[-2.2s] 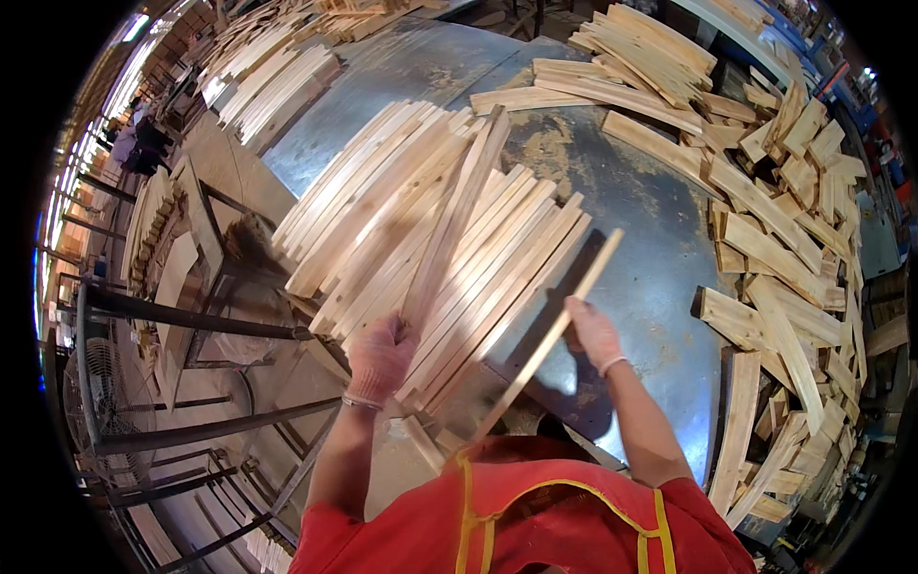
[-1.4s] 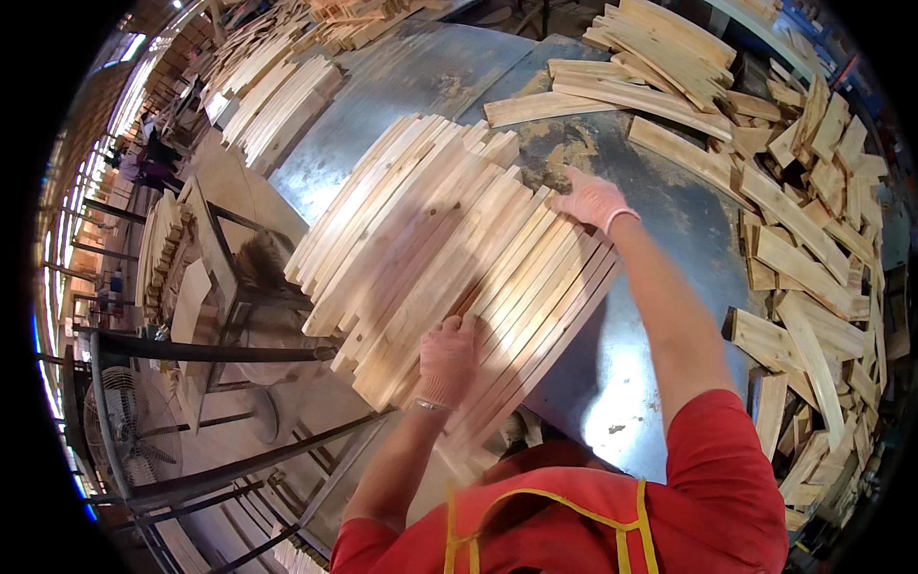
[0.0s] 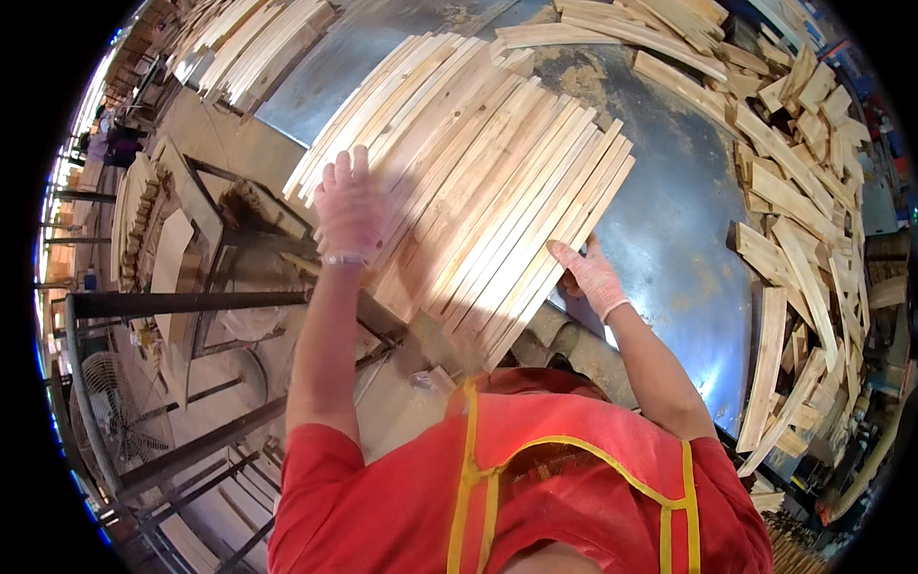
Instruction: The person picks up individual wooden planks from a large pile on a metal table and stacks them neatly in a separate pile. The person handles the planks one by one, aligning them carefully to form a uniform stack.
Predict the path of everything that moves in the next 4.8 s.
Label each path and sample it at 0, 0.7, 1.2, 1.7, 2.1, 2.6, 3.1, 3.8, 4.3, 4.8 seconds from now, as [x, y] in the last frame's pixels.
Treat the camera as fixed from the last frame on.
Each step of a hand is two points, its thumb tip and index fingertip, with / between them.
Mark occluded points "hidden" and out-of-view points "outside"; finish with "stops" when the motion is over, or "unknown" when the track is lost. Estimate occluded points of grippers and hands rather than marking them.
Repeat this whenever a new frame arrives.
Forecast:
wooden plank: [568, 255] [617, 270] [564, 226] [572, 216] hidden hidden hidden hidden hidden hidden
wooden plank: [556, 247] [591, 229] [554, 210] hidden hidden hidden hidden hidden hidden hidden
dark-edged wooden plank: [812, 270] [812, 270] [812, 270] [812, 270] [792, 204] [745, 157] [759, 215] [629, 217] hidden hidden
wooden plank: [808, 294] [808, 294] [808, 294] [808, 294] [808, 294] [808, 294] [808, 294] [755, 288] [685, 258] [637, 230]
left hand: [386, 187]/[359, 143] [568, 294]/[582, 265] [462, 250]/[443, 209] [416, 201]/[412, 191] [396, 190]/[384, 151] [538, 265]/[527, 221] [536, 246]/[530, 218] [701, 327]/[699, 284] [678, 278]/[677, 274] [591, 269]/[621, 272]
right hand: [554, 244]/[578, 230] [612, 275]/[612, 270] [543, 267]/[561, 239] [573, 273]/[591, 246] [767, 249]/[783, 231] [730, 214]/[733, 215] [690, 309]/[676, 300] [764, 304]/[757, 284] [797, 253]/[811, 222] [712, 295]/[699, 268]

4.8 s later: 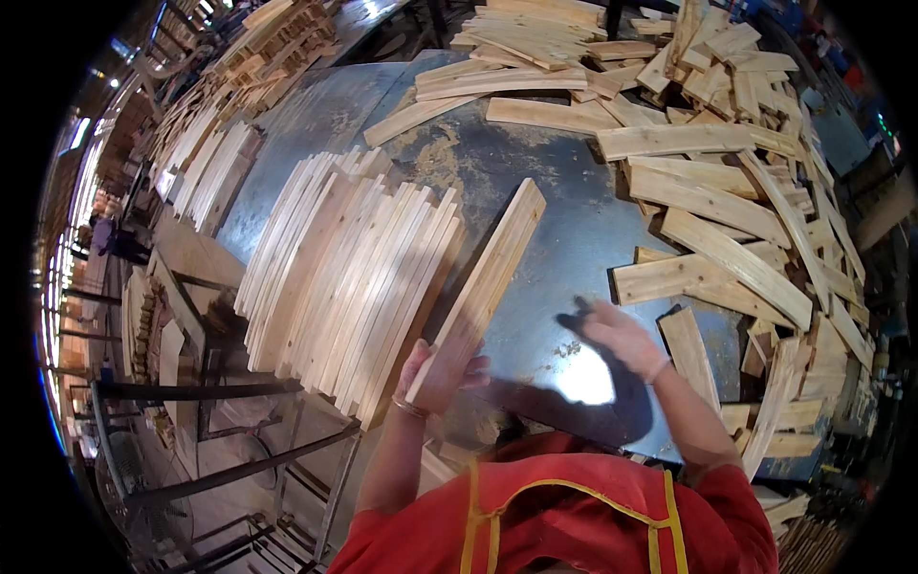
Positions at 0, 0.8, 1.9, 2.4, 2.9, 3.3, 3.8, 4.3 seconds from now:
wooden plank: [480, 290] [442, 312] hidden hidden hidden hidden hidden hidden
wooden plank: [740, 265] [746, 268] [512, 290] [425, 316] [425, 316] [425, 316] hidden hidden
rough wooden plank: hidden hidden [708, 379] [671, 334] [612, 332] [578, 307] [433, 283] [379, 276]
dark-streaked wooden plank: [775, 402] [775, 402] [775, 402] [775, 402] [822, 363] [776, 355] [481, 332] [543, 326]
left hand: [421, 341]/[474, 334] [501, 379]/[490, 335] [480, 365]/[484, 325] [487, 393]/[482, 349] [553, 388]/[560, 390] [531, 366]/[544, 367] [399, 357]/[421, 342] [353, 352]/[379, 332]
right hand: [588, 331]/[582, 303] [677, 266]/[682, 237] [727, 400]/[684, 379] [650, 344]/[675, 325] [787, 389]/[816, 390] [757, 380]/[782, 360] [475, 340]/[484, 341] [548, 318]/[533, 322]

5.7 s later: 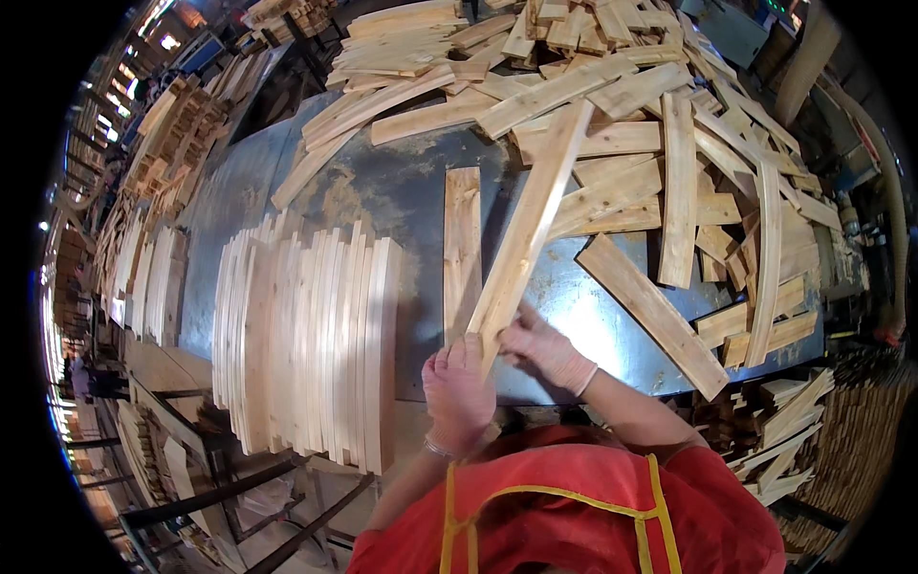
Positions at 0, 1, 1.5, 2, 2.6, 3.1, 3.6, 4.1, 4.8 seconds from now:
dark-streaked wooden plank: [462, 258] [462, 258] [462, 258] [462, 258] [499, 286] [807, 409] hidden hidden hidden
yellowish wooden plank: [529, 230] [487, 291] [449, 272] [330, 371] hidden hidden hidden [261, 377] [261, 377]
knotted wooden plank: [653, 316] [653, 316] [653, 316] [653, 316] [653, 316] [653, 316] [643, 336] [518, 363] [380, 337]
long wooden plank: [766, 261] [766, 261] [766, 261] [766, 261] [766, 261] [766, 261] [766, 261] [699, 295] [401, 332]
left hand: [491, 371]/[476, 335] [463, 390]/[470, 376] [468, 402]/[480, 381] [312, 392]/[315, 388] [256, 394]/[237, 371] [562, 330]/[573, 284] [623, 345]/[645, 311] [510, 375]/[541, 355] [408, 382]/[383, 358]
right hand: [500, 330]/[496, 306] [488, 395]/[480, 372] [482, 414]/[471, 392] [446, 330]/[434, 292] [514, 350]/[516, 307] [784, 426]/[794, 425] [771, 376]/[789, 363] [690, 336]/[681, 303] [433, 372]/[427, 360]

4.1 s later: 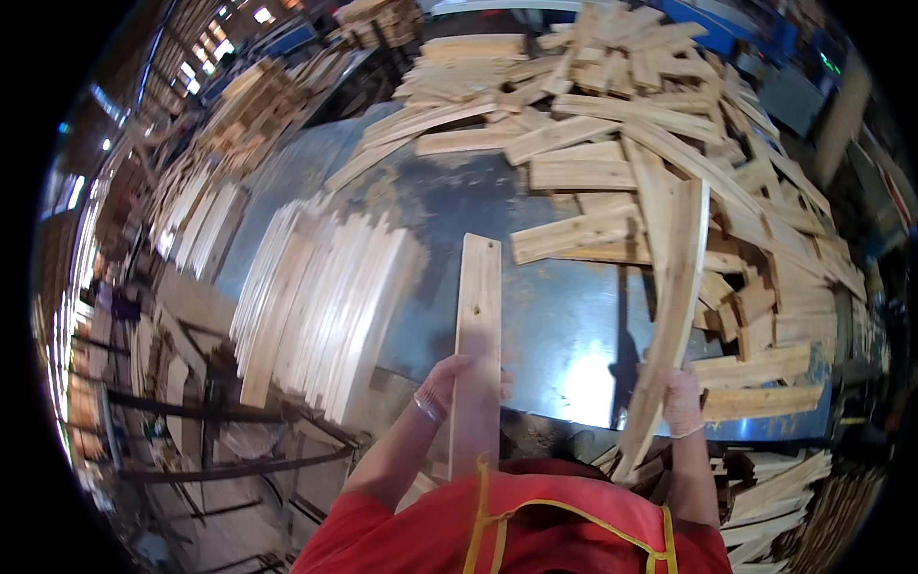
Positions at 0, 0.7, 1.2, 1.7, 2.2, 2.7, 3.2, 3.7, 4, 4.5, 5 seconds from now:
knotted wooden plank: [478, 352] [378, 309] hidden hidden hidden hidden hidden hidden hidden hidden hidden
long wooden plank: [670, 327] [397, 310] hidden hidden hidden hidden hidden hidden hidden hidden hidden
wooden plank: [653, 201] [653, 201] [629, 223] [557, 254] [424, 296] [389, 296] [397, 312] hidden hidden hidden hidden
knotted wooden plank: [581, 234] [581, 234] [581, 234] [581, 234] [581, 234] [606, 227] [588, 276] [491, 319] [445, 320] [391, 321] hidden
wooden plank: hidden [692, 158] [692, 158] [692, 158] [692, 158] [692, 158] [692, 158] [627, 165] [541, 278] [411, 322] hidden
bark-edged wooden plank: hidden hidden [622, 264] [622, 264] [622, 264] [622, 264] [622, 264] [622, 264] [622, 264] [622, 264] [554, 307]
left hand: [467, 359]/[505, 355] [391, 354]/[376, 327] [486, 341]/[485, 310] [524, 341]/[529, 336] [430, 378]/[424, 376] [421, 382]/[411, 359] [521, 354]/[508, 311] [476, 387]/[483, 373] [449, 362]/[454, 350] [403, 370]/[386, 344] [544, 374]/[539, 326]
right hand: [657, 370]/[658, 338] [413, 350]/[414, 340] [609, 297]/[638, 273] [699, 194]/[708, 196] [482, 290]/[480, 290] [565, 260]/[556, 232] [542, 295]/[524, 267] [656, 197]/[660, 173] [541, 262]/[537, 276] [487, 352]/[477, 316] [552, 244]/[539, 208]

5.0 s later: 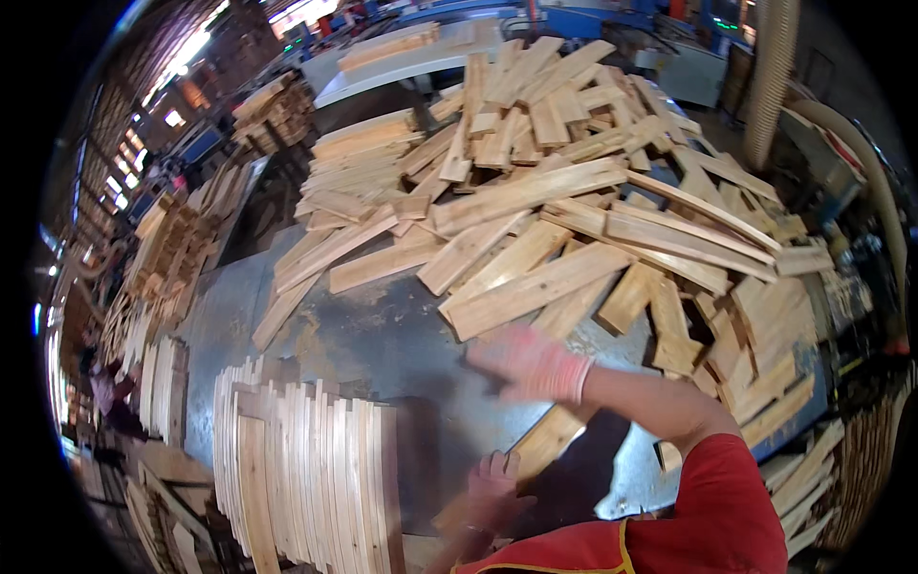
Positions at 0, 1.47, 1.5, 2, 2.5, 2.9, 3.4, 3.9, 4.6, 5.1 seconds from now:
bark-edged wooden plank: [524, 459] [380, 473] [379, 473] [402, 476] [402, 476] hidden hidden hidden hidden hidden
wooden plank: hidden [592, 397] [606, 405] [820, 503] hidden hidden hidden hidden hidden hidden
small bunch of wooden planks: hidden [683, 232] [683, 232] [683, 232] [685, 249] [655, 239] [506, 376] [439, 460] hidden hidden
wooden plank: hidden hidden hidden hidden hidden hidden [432, 445] [353, 542] hidden hidden
bundle of wooden planks: hidden hidden hidden hidden hidden hidden hidden hidden [382, 508] [404, 492]
left hand: [533, 497]/[514, 456] [397, 511]/[379, 489] [391, 510]/[371, 489] [410, 500]/[391, 468] [506, 505]/[499, 476] [523, 518]/[508, 495] [507, 511]/[508, 486] [389, 573]/[387, 563] [322, 566]/[329, 563] [385, 552]/[390, 555]
right hand: [504, 392]/[479, 357] [586, 474]/[590, 440] [592, 481]/[600, 446] [788, 527]/[802, 520] [704, 272]/[700, 242] [702, 242]/[690, 224] [499, 468]/[487, 455] [413, 507]/[416, 491] [404, 500]/[417, 490] [439, 454]/[451, 431]

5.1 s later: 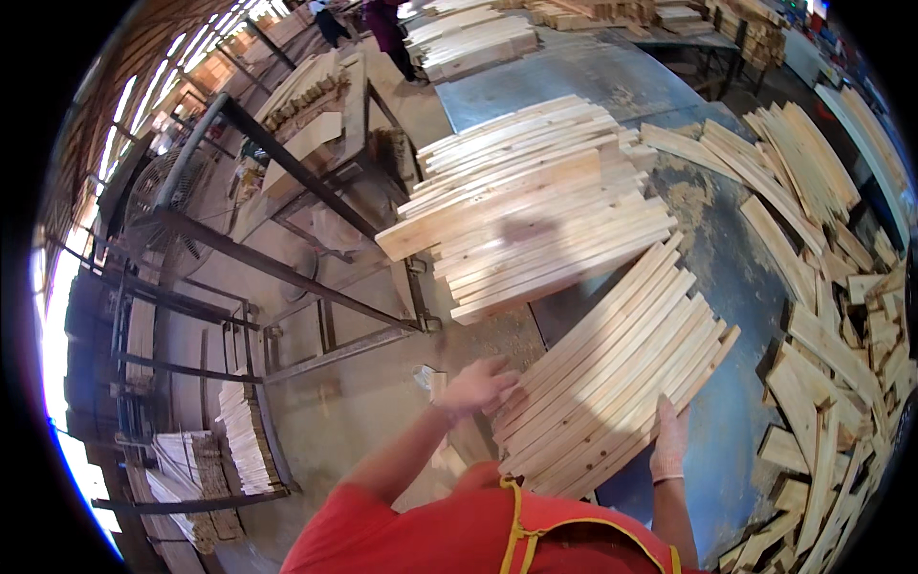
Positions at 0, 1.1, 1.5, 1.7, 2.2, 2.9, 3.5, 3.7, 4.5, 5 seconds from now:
bundle of wooden planks: [610, 376] [812, 377] [617, 372] [610, 369] [597, 352] [615, 357] [591, 323] stops
yellow wooden plank: hidden hidden [612, 343] [604, 340] [587, 322] [609, 309] [568, 253] [554, 248] [496, 144] [477, 146]
yellow wooden plank: hidden hidden [618, 354] [609, 351] [594, 333] [616, 322] [575, 260] [573, 264] hidden hidden
left hand: [514, 376]/[503, 377] [679, 336]/[706, 232] [551, 321]/[579, 308] [538, 324]/[559, 316] [485, 399]/[492, 402] [579, 329]/[584, 336] [518, 329]/[547, 296] [506, 296]/[528, 280] [430, 174]/[438, 162] [425, 316]/[424, 316]
right hand: [668, 397]/[677, 390] [752, 458]/[790, 443] [599, 450]/[627, 434] [616, 450]/[634, 436] [619, 416]/[638, 396] [603, 415]/[638, 405] [578, 325]/[604, 309] [564, 265]/[562, 261] [488, 224]/[511, 228] [638, 409]/[655, 409]

